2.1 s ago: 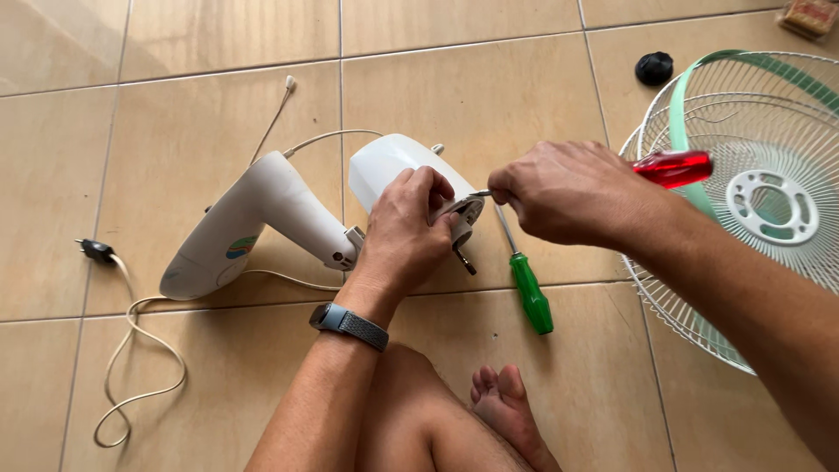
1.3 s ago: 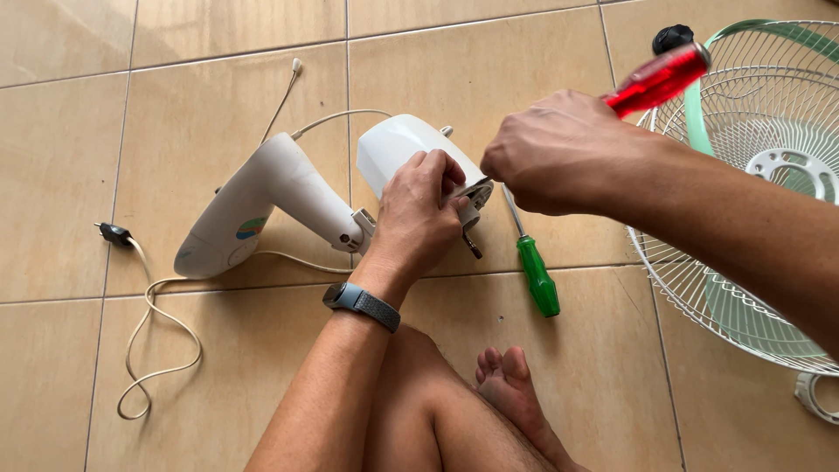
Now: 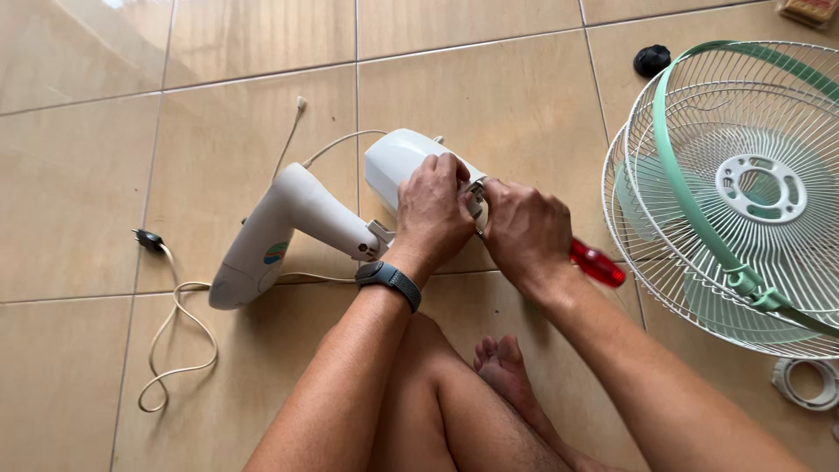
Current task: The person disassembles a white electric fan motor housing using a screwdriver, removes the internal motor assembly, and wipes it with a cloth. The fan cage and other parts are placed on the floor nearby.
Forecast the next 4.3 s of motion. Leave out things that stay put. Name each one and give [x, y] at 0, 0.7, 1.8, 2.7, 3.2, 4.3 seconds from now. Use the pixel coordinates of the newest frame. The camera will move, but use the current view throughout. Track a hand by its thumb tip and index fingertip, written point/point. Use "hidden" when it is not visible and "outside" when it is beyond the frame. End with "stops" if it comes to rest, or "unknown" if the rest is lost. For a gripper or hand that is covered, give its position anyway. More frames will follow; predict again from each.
white fan body with motor housing: [361, 236] [363, 225] [353, 201] [351, 178] [344, 189] [330, 207]
red-handled screwdriver: [574, 252] hidden [579, 263] hidden hidden [492, 347]
green-handled screwdriver: [535, 246] [535, 246] [535, 246] [535, 246] [535, 246] [490, 270]
left hand: [470, 193]/[460, 177] [466, 175]/[463, 175] [435, 201]/[423, 174] [462, 154]/[364, 138] [445, 141]/[356, 155] [412, 206]/[400, 188]
right hand: [494, 192]/[489, 203] [473, 182]/[472, 190] [489, 180]/[482, 161] [470, 198]/[483, 187] [494, 223]/[501, 226] [505, 284]/[513, 271]

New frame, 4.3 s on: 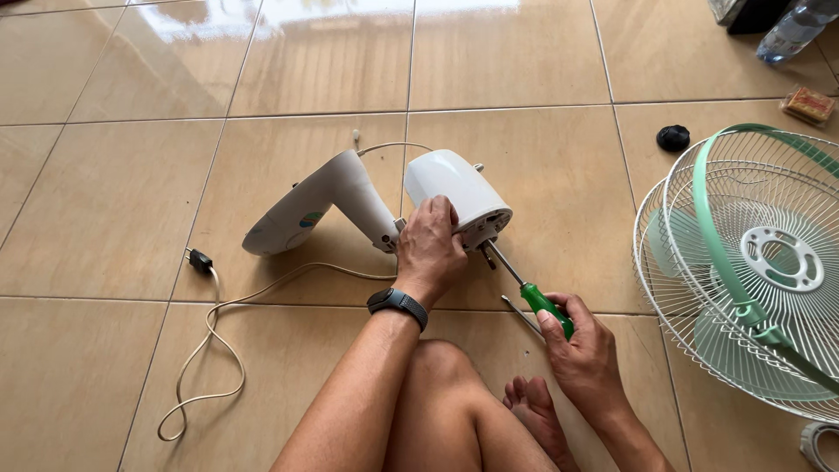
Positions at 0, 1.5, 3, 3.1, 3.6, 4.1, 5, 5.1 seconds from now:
white fan body with motor housing: [383, 226] [382, 226] [378, 216] [377, 217] [379, 211] [378, 209] [382, 160] [383, 160]
green-handled screwdriver: [532, 294] [521, 289] [567, 283] stops
left hand: [456, 233]/[449, 216] [468, 233]/[453, 227] [492, 200]/[424, 165] [493, 199]/[426, 162] [491, 200]/[429, 158] [466, 193]/[422, 167] [426, 156]/[429, 164] [435, 158]/[431, 167]
right hand: [540, 312]/[546, 302] [526, 307]/[532, 305] [434, 238]/[499, 188] [431, 236]/[500, 190] [436, 236]/[515, 204] [455, 235]/[520, 205] [519, 162]/[522, 192] [523, 169]/[526, 195]

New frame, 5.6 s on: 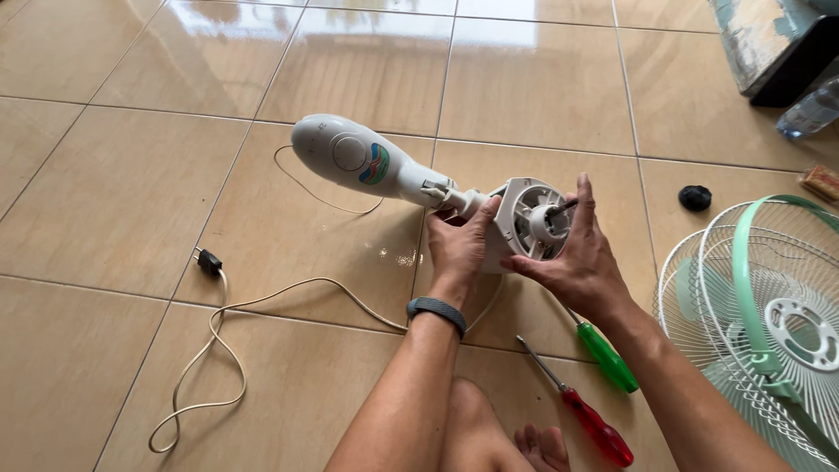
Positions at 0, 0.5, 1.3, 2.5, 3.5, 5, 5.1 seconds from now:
red-handled screwdriver: [572, 397] [572, 397] [572, 397] hidden [555, 393] [574, 389] [580, 402]
left hand: [495, 201]/[457, 202] [498, 199]/[456, 199] [498, 200]/[454, 200] [503, 196]/[412, 195] [501, 215]/[419, 190] stops
right hand: [506, 265]/[587, 177] [509, 263]/[582, 191] [567, 365]/[583, 349] [530, 307]/[521, 269] [529, 286]/[527, 252] [539, 283]/[538, 248] [536, 289]/[534, 252]

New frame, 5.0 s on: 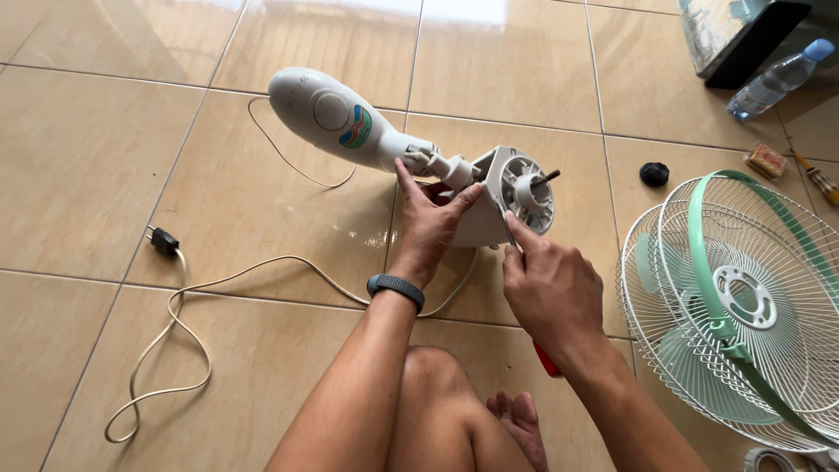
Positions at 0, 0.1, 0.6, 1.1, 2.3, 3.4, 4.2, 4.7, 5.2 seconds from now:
red-handled screwdriver: [543, 349] [548, 360] [533, 366] hidden [532, 354] [535, 353] [529, 349] [518, 341] [526, 327]
left hand: [476, 189]/[394, 163] [473, 185]/[396, 163] [502, 191]/[479, 182] [524, 185]/[488, 178] [517, 180]/[491, 176] [520, 174]/[493, 176] [522, 178]/[493, 178] [522, 170]/[492, 173] [518, 164]/[493, 172]
right hand: [510, 249]/[509, 216] [507, 255]/[505, 220] [505, 264]/[497, 223] [513, 259]/[509, 222] [513, 250]/[509, 219] [512, 244]/[501, 234] [509, 250]/[503, 214] [510, 238]/[505, 214] [521, 230]/[514, 200]

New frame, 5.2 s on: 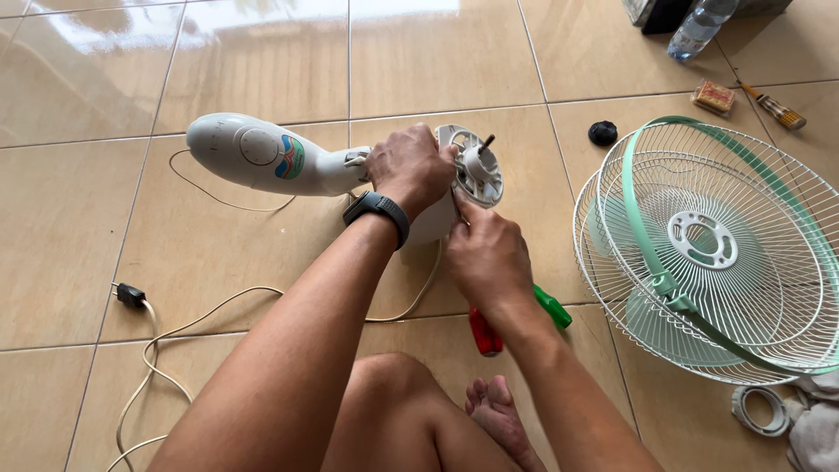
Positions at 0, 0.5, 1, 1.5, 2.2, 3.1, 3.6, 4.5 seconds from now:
white fan body with motor housing: [351, 168] [354, 169] [358, 166] [359, 165] [356, 164] [348, 162] [350, 162] [350, 202]
red-handled screwdriver: [478, 315] [500, 281] [505, 314] [509, 325] [505, 313] [516, 310] [534, 285] [540, 282]
left hand: [455, 148]/[434, 161] [459, 160]/[433, 157] [458, 157]/[435, 154] [458, 157]/[434, 150] [447, 150]/[434, 148] [447, 172]/[436, 169] [446, 173]/[436, 180] [448, 183]/[438, 189]
right hand: [459, 217]/[451, 187] [466, 209]/[457, 185] [472, 221]/[466, 184] [472, 221]/[463, 184] [469, 211]/[462, 177] [473, 213]/[464, 183] [477, 203]/[467, 181] [482, 198]/[469, 174]

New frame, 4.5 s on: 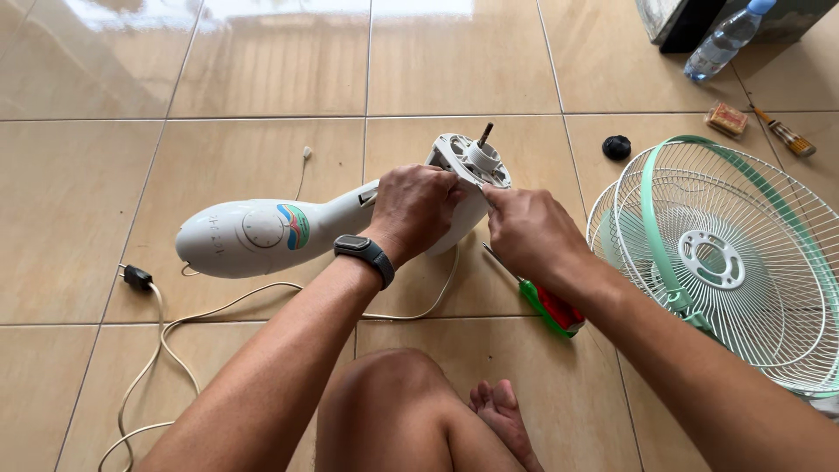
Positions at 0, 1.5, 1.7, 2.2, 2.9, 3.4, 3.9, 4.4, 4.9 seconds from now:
white fan body with motor housing: [361, 206] [362, 197] [362, 193] [363, 191] [362, 193] [363, 200] [367, 200] [365, 188] [356, 177]
red-handled screwdriver: [545, 294] [586, 122] [600, 131] [602, 187] [605, 276] [603, 247] hidden hidden hidden
left hand: [459, 191]/[448, 197] [461, 212]/[442, 217] [462, 210]/[443, 214] [467, 205]/[445, 212] [463, 203]/[445, 209] [461, 205]/[447, 211] [467, 199]/[443, 205] [465, 172]/[447, 178] [462, 174]/[438, 182]
right hand: [492, 208]/[480, 184] [489, 208]/[494, 212] [489, 210]/[496, 217] [490, 235]/[488, 221] [505, 225]/[498, 220] [487, 233]/[502, 222] [493, 220]/[502, 228] [492, 207]/[495, 218] [481, 204]/[494, 231]

